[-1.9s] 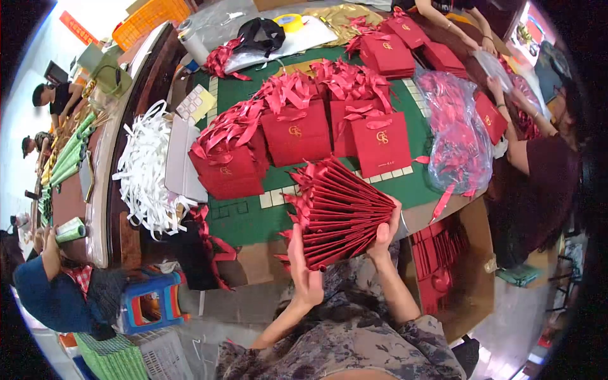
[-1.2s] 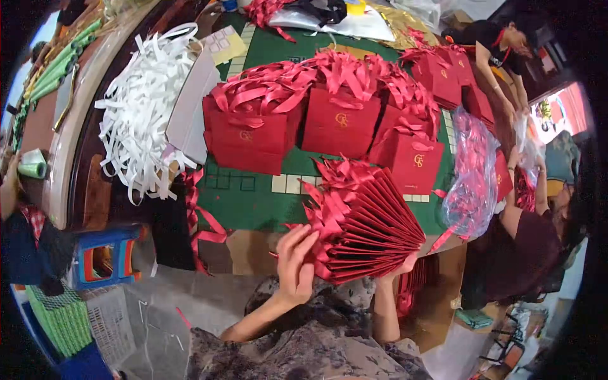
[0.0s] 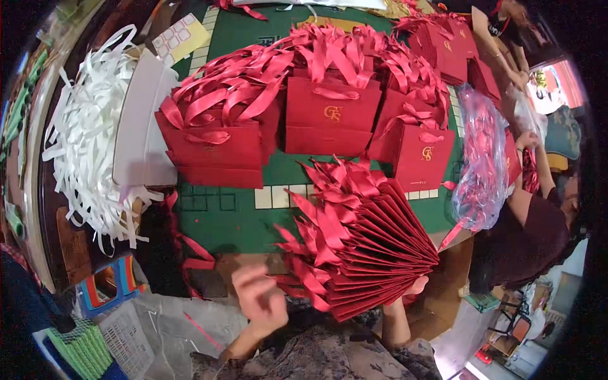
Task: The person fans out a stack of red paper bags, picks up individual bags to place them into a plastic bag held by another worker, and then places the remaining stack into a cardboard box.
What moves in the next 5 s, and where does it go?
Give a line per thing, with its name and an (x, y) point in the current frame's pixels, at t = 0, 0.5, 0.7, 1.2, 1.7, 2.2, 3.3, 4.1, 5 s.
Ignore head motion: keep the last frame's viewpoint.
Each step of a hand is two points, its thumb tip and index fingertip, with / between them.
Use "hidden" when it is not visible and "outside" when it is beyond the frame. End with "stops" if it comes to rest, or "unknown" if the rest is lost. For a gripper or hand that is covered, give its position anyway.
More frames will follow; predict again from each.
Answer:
stack of red paper bags with ribbon handles: (372, 245) (372, 249) (374, 247) (381, 249) (381, 250) (382, 255) (383, 253) (383, 266) (375, 265)
left hand: (281, 287)/(267, 277) (350, 312)/(319, 275) (355, 306)/(327, 273) (357, 290)/(328, 251) (348, 290)/(357, 206) (346, 308)/(354, 213) (350, 292)/(371, 200) (354, 290)/(355, 219) (353, 291)/(357, 217)
right hand: (422, 279)/(415, 234) (427, 286)/(414, 236) (430, 286)/(415, 236) (432, 294)/(416, 238) (424, 292)/(411, 245) (421, 297)/(411, 248) (422, 292)/(409, 248) (428, 284)/(429, 238) (423, 254)/(416, 244)

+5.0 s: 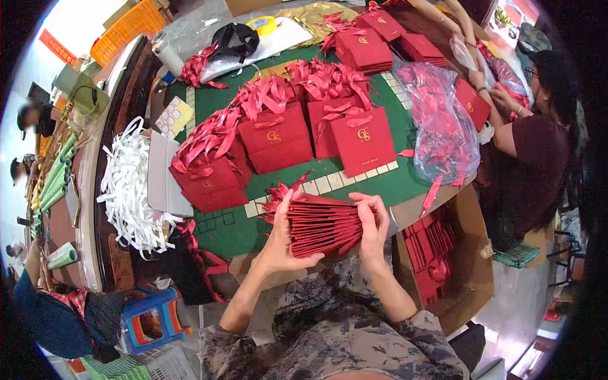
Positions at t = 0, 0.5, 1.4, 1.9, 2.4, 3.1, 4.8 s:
stack of red paper bags with ribbon handles: (323, 226) (328, 226) (326, 223) (325, 220) (325, 220) (323, 217) (325, 207)
left hand: (320, 256)/(290, 191) (324, 260)/(287, 191) (320, 259)/(278, 188) (318, 252)/(282, 187) (318, 249)/(289, 191) (314, 249)/(286, 190) (273, 238)/(266, 222)
right hand: (363, 207)/(356, 202) (381, 223)/(359, 188) unknown

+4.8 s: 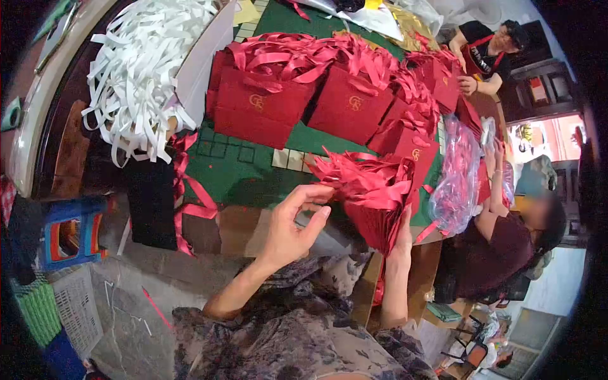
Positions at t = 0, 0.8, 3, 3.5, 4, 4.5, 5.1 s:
stack of red paper bags with ribbon handles: (375, 201) (390, 227) (386, 229) (393, 238) (384, 209) (374, 211) (383, 214)
left hand: (327, 212)/(328, 190) (366, 196)/(371, 180) (352, 243)/(355, 221) (353, 211)/(358, 208) (334, 224)/(325, 181) (329, 228)/(321, 198) (346, 234)/(342, 228)
right hand: (408, 203)/(390, 194) (372, 217)/(379, 194) (372, 239)/(371, 221) (404, 233)/(387, 220) (395, 219)/(414, 209) (379, 227)/(399, 213) (399, 214)/(403, 203)

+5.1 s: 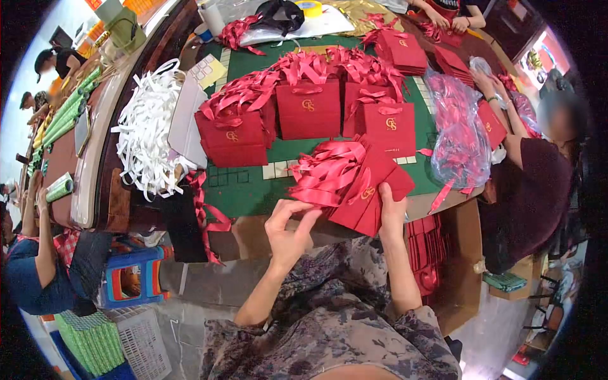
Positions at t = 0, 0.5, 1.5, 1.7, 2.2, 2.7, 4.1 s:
stack of red paper bags with ribbon handles: (356, 187) (353, 185) (347, 193) (349, 194) (347, 193) (345, 192) (342, 218)
left hand: (315, 212)/(307, 207) (250, 173)/(249, 162) (338, 216)/(325, 152) (340, 217)/(324, 156) (339, 215)/(322, 157) (338, 209)/(323, 160) (310, 206)/(306, 199)
right hand: (380, 183)/(387, 172) (363, 194)/(386, 174) (340, 219)/(375, 184) (341, 221)/(376, 184) (340, 220)/(370, 186) (340, 212)/(367, 186) (346, 270)/(354, 244)

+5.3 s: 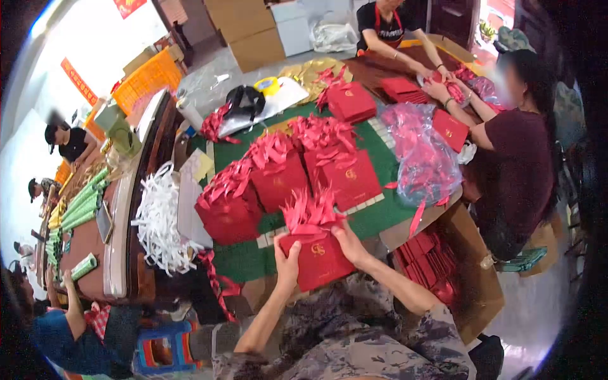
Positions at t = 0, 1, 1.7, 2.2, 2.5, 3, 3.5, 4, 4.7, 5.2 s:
stack of red paper bags with ribbon handles: (318, 253) (378, 204) (400, 151) (401, 150) (400, 149) (401, 142) (401, 140) (391, 131) (364, 86) (356, 84)
left hand: (296, 241)/(290, 234) (366, 182)/(358, 169) (398, 120)/(388, 131) (392, 119)/(390, 126) (394, 117)/(389, 124) (402, 126)/(381, 135) (402, 136)/(390, 133) (387, 104)/(383, 112) (352, 67)/(347, 73) (343, 68)/(335, 74)
right hand: (334, 226)/(335, 214) (396, 180)/(392, 178) (418, 132)/(414, 135) (415, 130)/(407, 132) (414, 129)/(405, 135) (416, 126)/(410, 132) (416, 121)/(410, 128) (405, 113)/(401, 120) (377, 77)/(371, 83) (369, 77)/(366, 82)

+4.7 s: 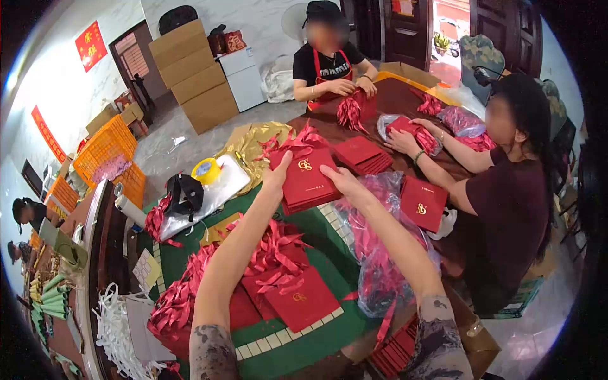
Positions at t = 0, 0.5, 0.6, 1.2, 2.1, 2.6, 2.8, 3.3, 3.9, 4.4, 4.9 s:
stack of red paper bags with ribbon handles: (307, 175) (302, 162) (304, 169) (310, 178) stops
small stack of red paper bags with gold logo: (302, 300) (302, 300) (302, 300) (302, 300) (302, 300) (302, 300) (302, 300) (302, 300) (292, 301) (295, 295) (291, 279)
left hand: (289, 151)/(286, 156) (283, 145)/(278, 150) (285, 151)/(280, 157) (304, 178)/(299, 179) (279, 197)/(265, 183) outside outside (271, 354)/(252, 338) (294, 318)/(256, 305) (293, 310)/(259, 295) (285, 279)/(249, 277)
right hand: (321, 165)/(317, 169) (315, 154)/(313, 157) (316, 161)/(315, 164) (323, 172)/(332, 175) (336, 181)/(335, 176) (330, 355)/(326, 352) (324, 369)/(321, 364) (318, 325)/(334, 305) (308, 307)/(325, 288) (304, 298)/(322, 276) (298, 282)/(313, 261)

